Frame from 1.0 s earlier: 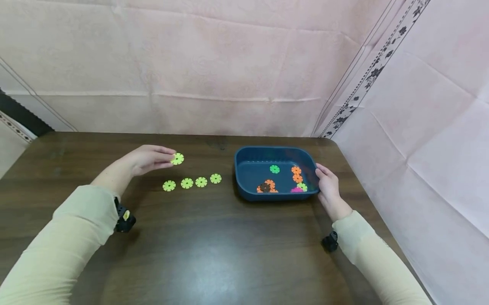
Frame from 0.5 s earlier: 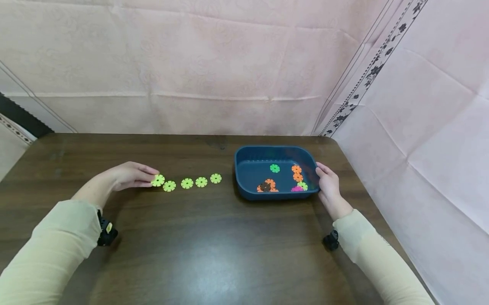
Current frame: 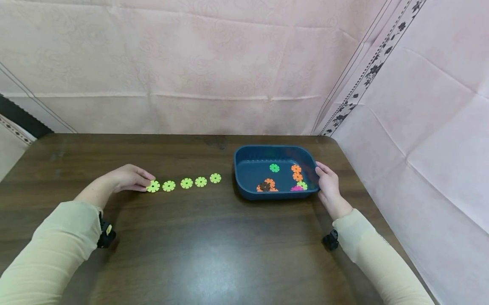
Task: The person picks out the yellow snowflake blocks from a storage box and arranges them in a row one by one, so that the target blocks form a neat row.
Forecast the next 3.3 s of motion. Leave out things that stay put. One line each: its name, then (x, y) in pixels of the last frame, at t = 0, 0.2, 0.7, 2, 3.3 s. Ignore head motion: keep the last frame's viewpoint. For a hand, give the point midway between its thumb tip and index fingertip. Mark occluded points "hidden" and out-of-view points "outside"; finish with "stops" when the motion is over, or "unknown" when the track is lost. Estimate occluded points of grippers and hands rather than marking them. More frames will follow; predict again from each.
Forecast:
left hand: (153, 185) (151, 184) (178, 159) (304, 173) (298, 186)

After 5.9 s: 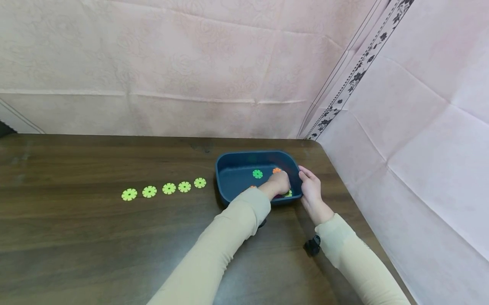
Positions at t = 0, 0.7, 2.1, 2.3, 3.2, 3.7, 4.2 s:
yellow snowflake block: (289, 193) (276, 169) (153, 161) (139, 167) (120, 186) (110, 196) hidden
left hand: (287, 187) (276, 166) (148, 157) (134, 164) unknown

